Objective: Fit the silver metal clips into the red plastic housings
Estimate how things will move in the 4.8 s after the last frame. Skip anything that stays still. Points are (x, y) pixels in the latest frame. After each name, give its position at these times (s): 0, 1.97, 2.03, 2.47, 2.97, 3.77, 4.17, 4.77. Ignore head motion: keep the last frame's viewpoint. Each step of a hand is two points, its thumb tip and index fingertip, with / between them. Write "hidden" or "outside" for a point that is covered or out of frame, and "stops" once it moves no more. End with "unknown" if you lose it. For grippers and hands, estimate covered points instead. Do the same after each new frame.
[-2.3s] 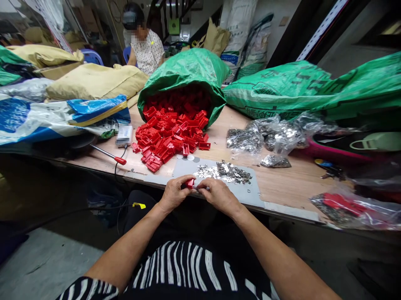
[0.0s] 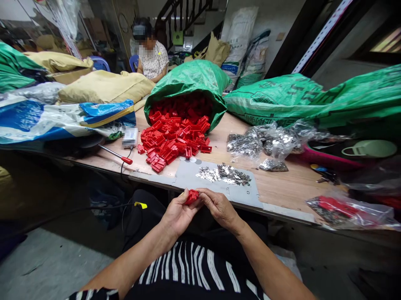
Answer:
red plastic housing: (188, 152) (188, 152) (188, 152) (188, 152) (188, 152) (184, 175) (187, 206) (194, 204)
left hand: (189, 188)/(192, 189) (183, 210)/(182, 204) (183, 210)/(182, 204) (183, 211)/(182, 205) (184, 210)/(183, 204) (186, 205)/(182, 193) (193, 210)/(194, 197) (199, 209)/(195, 197)

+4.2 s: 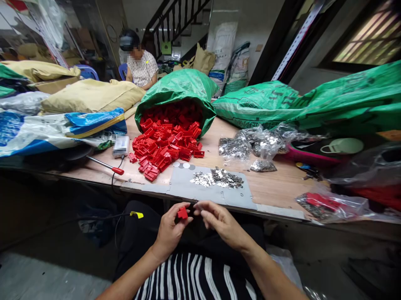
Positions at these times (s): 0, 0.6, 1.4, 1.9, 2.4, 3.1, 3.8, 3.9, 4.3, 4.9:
red plastic housing: (182, 214) (189, 212) (190, 207) (191, 209) (193, 209) (192, 208) (195, 218) (195, 218) (190, 208) (189, 206)
small yellow-handled screwdriver: hidden hidden (203, 205) (203, 206) (215, 202) (214, 202) (211, 210) (211, 210) hidden hidden
small silver metal clip: hidden (222, 185) (197, 204) hidden hidden (199, 202) (197, 202) stops
left hand: (189, 217)/(189, 204) (195, 216)/(190, 204) (198, 211)/(193, 201) (199, 213)/(193, 202) (199, 215)/(193, 203) (199, 215)/(191, 202) (201, 226)/(195, 212) (200, 225)/(194, 211) (192, 212)/(187, 201) (192, 210)/(187, 200)
right hand: (203, 210)/(195, 205) (224, 186)/(223, 186) (201, 206)/(199, 205) (201, 207)/(196, 208) (204, 203)/(206, 205) (203, 204)/(206, 207) (202, 216)/(204, 213) (202, 217)/(205, 213) (213, 186)/(212, 186) (211, 183)/(209, 183)

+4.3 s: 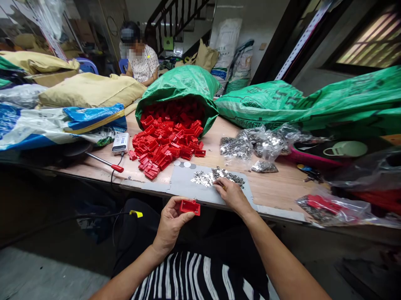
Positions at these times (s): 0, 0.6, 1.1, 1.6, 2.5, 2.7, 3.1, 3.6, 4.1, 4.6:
red plastic housing: (190, 208) (189, 206) (189, 206) (189, 206) (190, 200) (192, 199) (192, 196) (187, 190) stops
small yellow-handled screwdriver: hidden hidden hidden hidden hidden hidden (205, 193) (200, 198) (197, 196) (202, 195)
small silver metal clip: hidden hidden hidden (211, 181) (199, 204) (199, 205) hidden hidden hidden hidden
right hand: (214, 186)/(213, 186) (212, 183)/(209, 183) (208, 183)/(206, 184) (212, 184)/(211, 182) (198, 207)/(200, 209) (199, 208)/(201, 207) (206, 197)/(200, 194) (201, 196)/(196, 195) (199, 197)/(195, 198) (203, 196)/(198, 194)

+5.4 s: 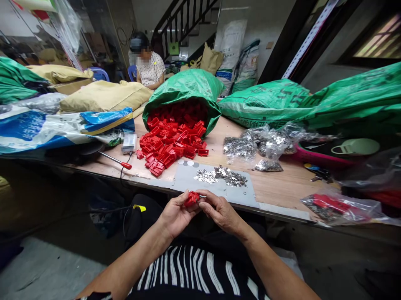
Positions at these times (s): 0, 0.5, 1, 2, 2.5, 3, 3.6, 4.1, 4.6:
red plastic housing: (192, 199) (191, 198) (191, 198) (193, 203) (190, 209) hidden hidden hidden hidden
red plastic housing: hidden hidden hidden hidden hidden hidden (183, 187) (193, 213) (196, 209)
left hand: (188, 191)/(194, 193) (187, 189)/(194, 192) (186, 190)/(192, 192) (188, 193)/(194, 193) (188, 204)/(188, 206) (184, 207)/(183, 209) (179, 194)/(192, 200) (189, 208)/(194, 202) (197, 209)/(193, 201)
right hand: (199, 203)/(193, 193) (201, 201)/(192, 190) (201, 200)/(193, 191) (202, 199)/(194, 195) (205, 184)/(200, 181) (196, 163)/(192, 157) (191, 188)/(188, 186) (225, 188)/(223, 187) (233, 186)/(233, 186)

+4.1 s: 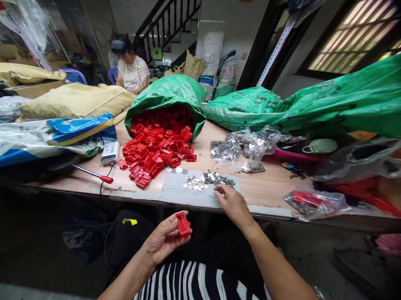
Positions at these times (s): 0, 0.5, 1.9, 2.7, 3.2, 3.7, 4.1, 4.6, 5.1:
red plastic housing: (184, 224) (186, 220) (194, 217) (187, 211) (188, 215) (189, 216) (190, 215) (189, 222) (192, 224)
small yellow-handled screwdriver: hidden hidden (206, 206) (207, 207) (201, 213) (202, 213) (210, 209) (204, 212) (205, 217)
small silver metal clip: hidden (220, 189) (194, 207) (197, 207) (195, 211) hidden hidden hidden hidden
left hand: (180, 220)/(184, 212) (187, 221)/(183, 212) (192, 210)/(192, 210) (193, 216)/(185, 198) (193, 220)/(189, 206) (192, 222)/(190, 208) (192, 221)/(189, 208) (195, 226)/(193, 213) (195, 229)/(189, 215)
right hand: (215, 194)/(213, 192) (222, 190)/(222, 190) (198, 208)/(200, 208) (203, 208)/(203, 208) (200, 214)/(197, 215) (199, 214)/(196, 216) (201, 210)/(201, 210) (195, 217)/(200, 214) (200, 225)/(202, 219)

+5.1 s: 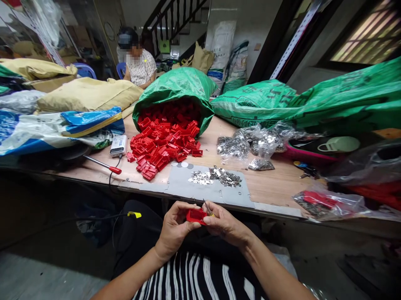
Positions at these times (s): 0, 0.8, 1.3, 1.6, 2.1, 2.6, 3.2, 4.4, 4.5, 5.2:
red plastic housing: (197, 217) (189, 203) (187, 199) (186, 200) (184, 199) (186, 195) (193, 200) (184, 189) (184, 189) (180, 192)
small yellow-handled screwdriver: (210, 211) (214, 194) (216, 186) (215, 185) (213, 184) (200, 195) hidden (194, 195) (193, 195) (198, 193)
small silver metal clip: hidden hidden hidden (207, 184) (205, 184) (195, 199) (198, 206) hidden hidden hidden
left hand: (199, 222)/(194, 208) (191, 207)/(184, 197) (189, 201)/(182, 193) (188, 201)/(181, 193) (187, 200)/(180, 192) (187, 196)/(185, 183) (196, 202)/(194, 187) (189, 195)/(190, 182) (189, 195)/(190, 182) (189, 195)/(185, 187)
right hand: (205, 218)/(207, 213) (208, 185)/(208, 185) (211, 186)/(211, 186) (210, 185)/(209, 185) (207, 185)/(205, 186) (199, 198)/(196, 200) (197, 208)/(202, 205) (196, 194)/(191, 194) stops

